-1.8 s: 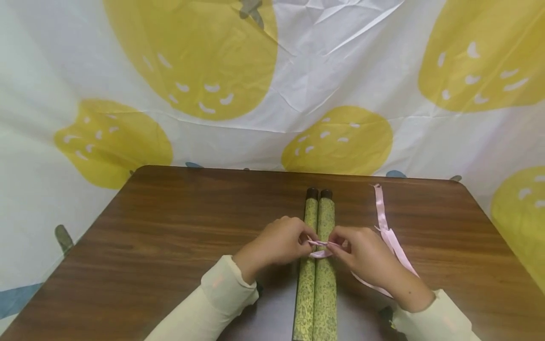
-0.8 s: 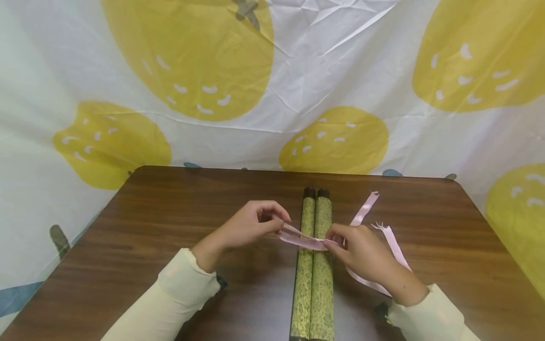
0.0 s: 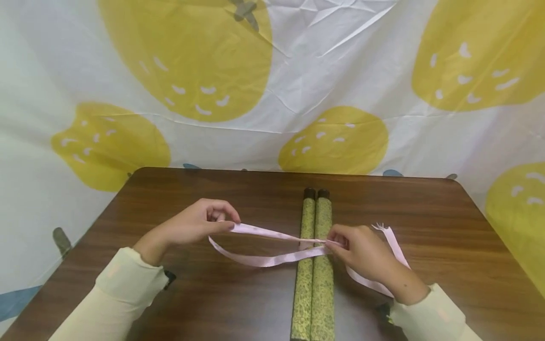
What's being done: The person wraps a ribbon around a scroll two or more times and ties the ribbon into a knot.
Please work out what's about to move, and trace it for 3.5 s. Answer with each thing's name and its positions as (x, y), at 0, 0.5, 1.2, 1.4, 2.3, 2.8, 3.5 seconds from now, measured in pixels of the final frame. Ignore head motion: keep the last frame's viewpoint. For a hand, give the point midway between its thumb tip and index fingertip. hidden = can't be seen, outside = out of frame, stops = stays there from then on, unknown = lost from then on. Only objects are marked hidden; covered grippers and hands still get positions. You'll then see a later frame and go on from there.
left hand: (236, 221) (218, 218) (207, 219) (207, 222) (216, 230) (278, 242) (292, 247)
right hand: (318, 240) (319, 240) (330, 243) (333, 247) (338, 247) (382, 244) (378, 241)

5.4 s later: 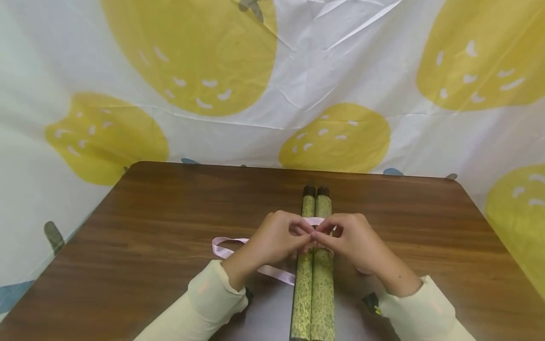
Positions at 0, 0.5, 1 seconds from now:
left hand: (308, 233) (302, 218) (295, 218)
right hand: (305, 232) (317, 229) (318, 228)

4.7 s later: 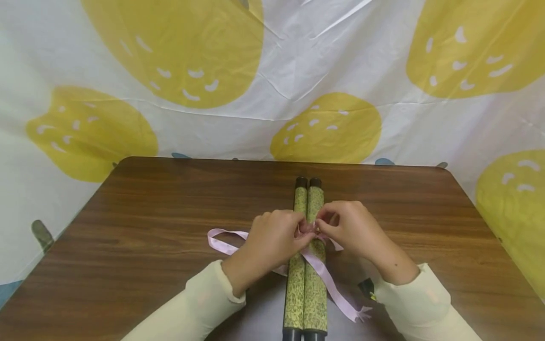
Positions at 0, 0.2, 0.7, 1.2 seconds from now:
left hand: (303, 232) (305, 225) (304, 221) (299, 220)
right hand: (309, 220) (308, 220) (313, 220) (310, 258)

